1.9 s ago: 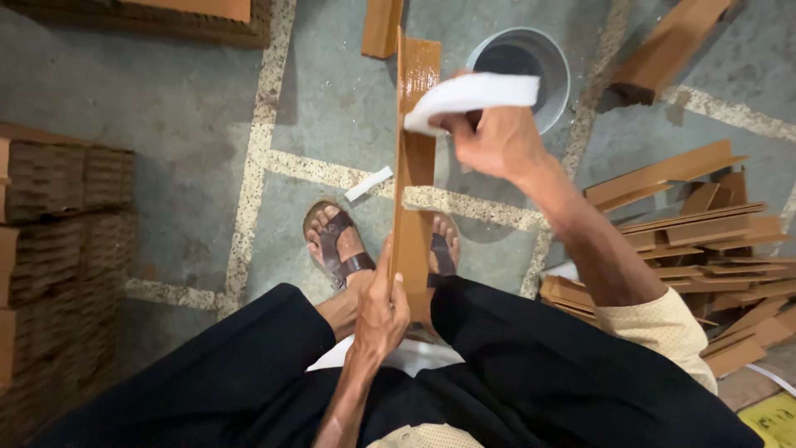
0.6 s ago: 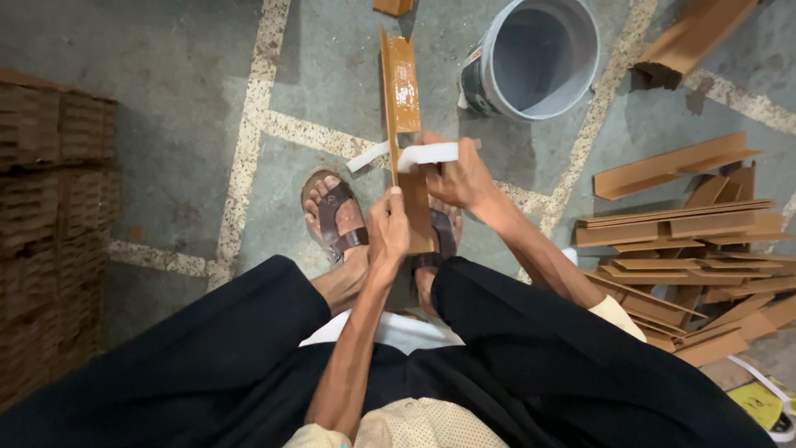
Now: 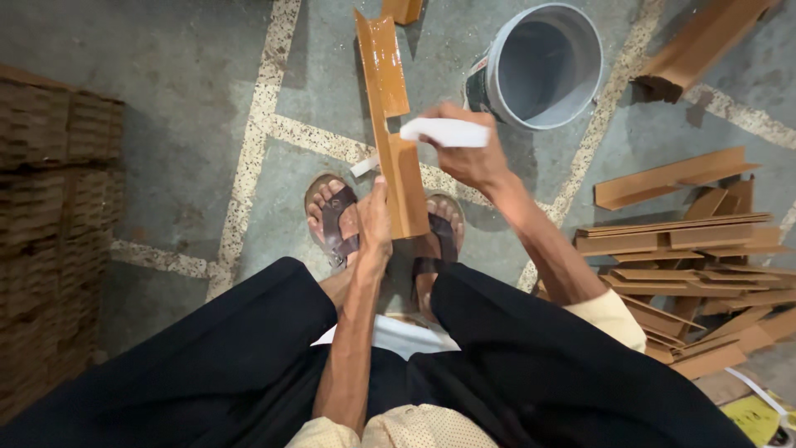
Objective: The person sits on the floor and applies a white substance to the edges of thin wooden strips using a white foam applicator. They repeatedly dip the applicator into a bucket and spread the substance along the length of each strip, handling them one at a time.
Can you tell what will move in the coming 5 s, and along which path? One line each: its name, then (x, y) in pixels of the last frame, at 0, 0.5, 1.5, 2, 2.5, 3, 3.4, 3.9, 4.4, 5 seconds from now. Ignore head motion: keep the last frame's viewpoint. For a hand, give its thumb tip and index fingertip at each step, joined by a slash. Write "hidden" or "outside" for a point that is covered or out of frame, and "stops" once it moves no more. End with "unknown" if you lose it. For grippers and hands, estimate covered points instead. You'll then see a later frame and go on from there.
white foam applicator strip: (445, 131) (403, 116) (417, 116) (463, 136) (419, 163) (590, 61) (528, 44) (589, 42) (488, 121) (429, 136)
notched brown angle strip: (392, 124) (388, 122) (391, 121) (390, 115) (388, 114) (389, 102) (394, 94) stops
left hand: (379, 181)/(399, 190) (382, 182)/(401, 190) (384, 178)/(400, 191) (388, 172)/(405, 182) (381, 171)/(402, 183) (385, 178)/(406, 181) (394, 181)/(408, 182) (402, 181)/(417, 180) stops
right hand: (426, 131)/(421, 122) (396, 126)/(396, 115) (413, 118)/(411, 119) (436, 153)/(433, 144) (421, 181)/(402, 171) (547, 76)/(564, 54) (519, 69)/(526, 59) (571, 60)/(573, 59) (463, 148)/(471, 135) (414, 124)/(412, 106)

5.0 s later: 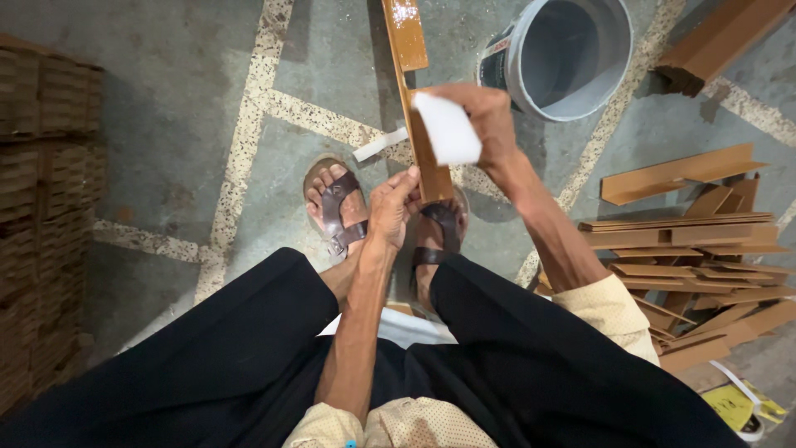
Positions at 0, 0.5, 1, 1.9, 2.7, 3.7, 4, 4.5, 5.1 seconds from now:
white foam applicator strip: (446, 127) (449, 85) (463, 159) (470, 175) (469, 157) (593, 110) (500, 165) (437, 190) (481, 200)
notched brown angle strip: (412, 80) (412, 77) (412, 83) (411, 80) (408, 77) (375, 132) (381, 137) (376, 130) (385, 133)
left hand: (412, 169)/(428, 172) (412, 170)/(427, 171) (408, 170)/(423, 171) (408, 168)/(422, 169) (399, 159)/(400, 139) (252, 179)/(312, 139) (337, 183)/(317, 111) (359, 173)/(311, 120) (374, 179)/(340, 123)
right hand: (431, 113)/(430, 93) (442, 80)/(429, 73) (454, 175)/(437, 163) (466, 190)/(442, 175) (457, 188)/(448, 172) (525, 122)/(534, 103) (451, 161)/(459, 139) (408, 188)/(409, 149) (406, 166)/(428, 144)

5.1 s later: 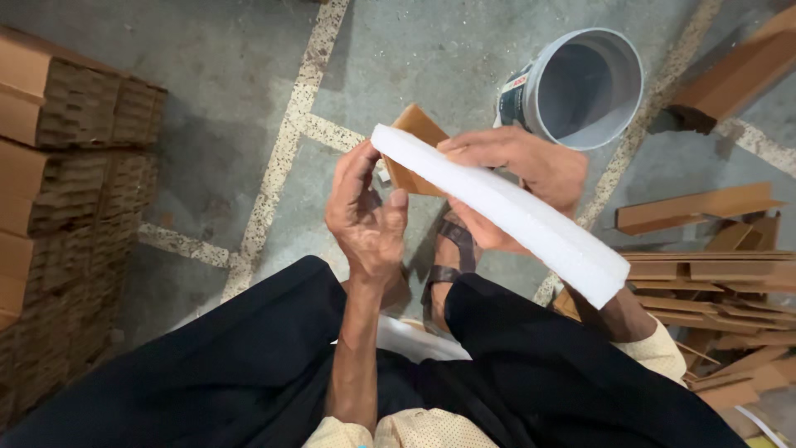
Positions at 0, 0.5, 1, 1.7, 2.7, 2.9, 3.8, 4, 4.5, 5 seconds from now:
white foam applicator strip: (500, 208) (510, 188) (502, 194) (529, 186) (534, 189) (566, 192) (524, 222) (513, 202) (554, 135) (595, 77)
notched brown angle strip: (417, 152) (423, 156) (427, 155) (437, 166) (441, 169) (443, 171) (443, 163) (437, 153) (419, 126) (398, 145)
left hand: (404, 191)/(377, 142) (405, 181)/(371, 136) (417, 190)/(380, 148) (425, 204)/(391, 158) (430, 207)/(399, 157) (433, 209)/(403, 159) (434, 204)/(401, 152) (422, 191)/(396, 144) (421, 159)/(439, 150) (410, 196)/(436, 176)
right hand: (435, 177)/(455, 158) (475, 170)/(478, 158) (477, 173)/(484, 160) (481, 167)/(490, 151) (498, 159)/(506, 152) (511, 168)/(519, 155) (485, 189)/(498, 161) (480, 180)/(488, 162) (513, 137)/(529, 123) (575, 94)/(589, 79)

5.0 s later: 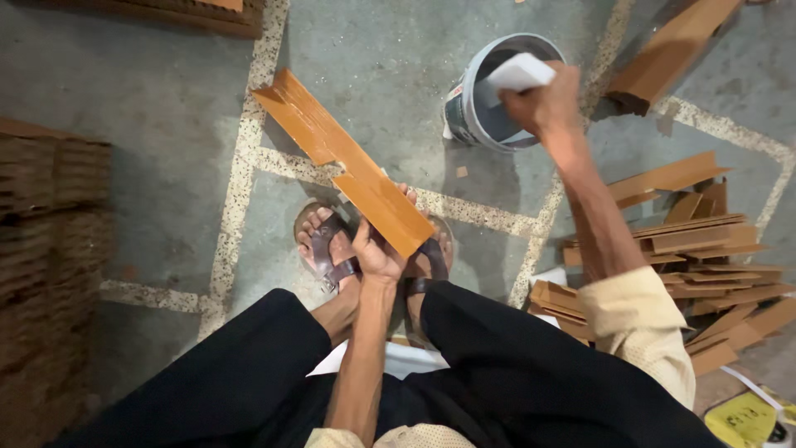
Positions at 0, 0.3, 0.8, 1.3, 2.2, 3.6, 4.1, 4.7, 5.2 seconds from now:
white foam applicator strip: (519, 75) (526, 71) (556, 85) (403, 172) (383, 90) (390, 92) (426, 108) (402, 208) (408, 217)
notched brown angle strip: (345, 164) (339, 169) (391, 169) (379, 169) (374, 167) (366, 153) (371, 149) (368, 138) (345, 114)
left hand: (364, 212)/(388, 188) (355, 218)/(383, 192) (376, 221)/(417, 217) (373, 247)/(394, 241) (369, 247)/(384, 244) (360, 237)/(379, 236) (369, 228)/(381, 225) (369, 219)/(381, 218) (353, 195)/(365, 193)
right hand: (503, 93)/(514, 77) (507, 97)/(514, 76) (544, 99)/(543, 101) (398, 192)/(392, 173) (380, 101)/(384, 94) (387, 117)/(384, 113) (404, 130)/(400, 122) (406, 221)/(388, 213) (392, 237)/(385, 194)

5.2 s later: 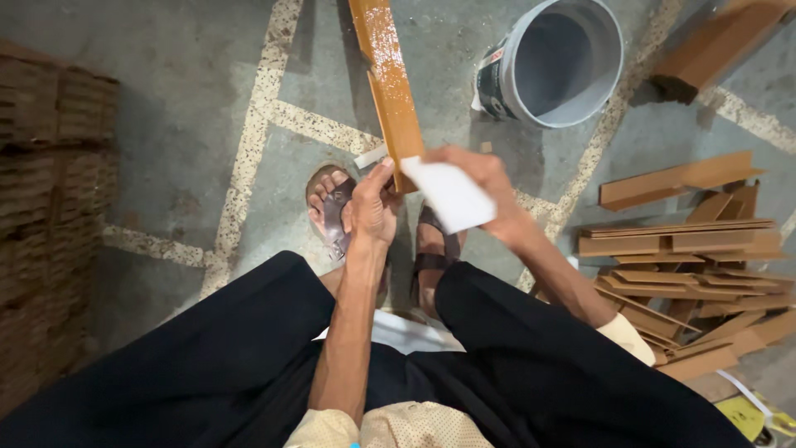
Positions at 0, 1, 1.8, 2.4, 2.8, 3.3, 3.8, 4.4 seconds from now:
white foam applicator strip: (449, 193) (617, 243) (642, 188) (668, 201) (644, 114) (566, 135) (530, 136) (607, 40)
notched brown angle strip: (388, 77) outside outside stops
notched brown angle strip: (679, 179) (679, 179) (700, 181) (532, 206) (501, 151) (425, 85) (420, 79) (446, 100)
left hand: (386, 165)/(397, 164) outside (434, 132)/(438, 124) (559, 236)/(565, 194) (518, 190)/(518, 161) (469, 115)/(450, 80) (460, 108)/(433, 68) (460, 164)/(456, 131)
right hand: (428, 211)/(428, 166) (589, 225)/(604, 214) (643, 201)/(665, 169) (592, 249)/(714, 163) (567, 167)/(731, 94) (505, 214)/(631, 108) (484, 173)/(594, 125) (586, 56)/(597, 44)

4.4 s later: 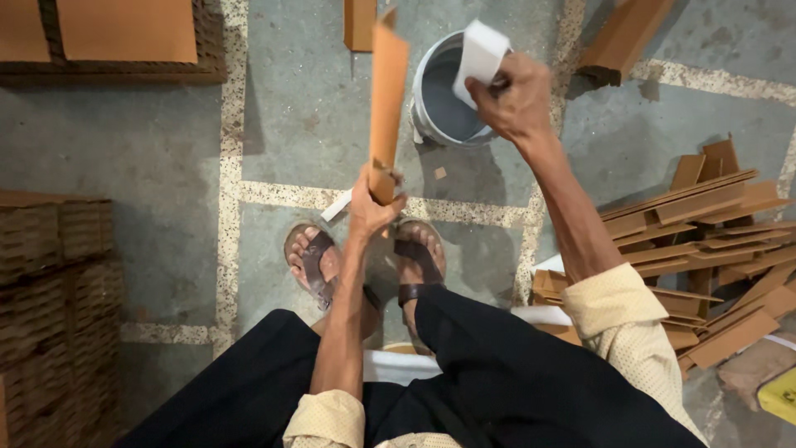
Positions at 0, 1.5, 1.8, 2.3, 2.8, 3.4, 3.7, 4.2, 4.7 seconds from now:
white foam applicator strip: (480, 60) (550, 61) (474, 142) (534, 33) (517, 26) (471, 110) (432, 139) (436, 116) (396, 175)
notched brown angle strip: (384, 143) (401, 200) (410, 199) (407, 203) (405, 204) (389, 212) (367, 217) (364, 207) (361, 215)
left hand: (406, 196)/(392, 170) (397, 277)/(402, 228) (410, 285)/(407, 229) (409, 300)/(405, 236) (413, 310)/(410, 236) (404, 305)/(398, 240) (382, 288)/(389, 233) (366, 271)/(385, 223) (377, 251)/(377, 217)
right hand: (468, 77)/(474, 65) (535, 75)/(526, 82) (446, 137)/(445, 114) (484, 30)/(490, 4) (465, 47)/(476, 22) (428, 135)/(424, 118) (410, 162)/(396, 152) (407, 158)/(402, 145) (384, 195)/(377, 186)

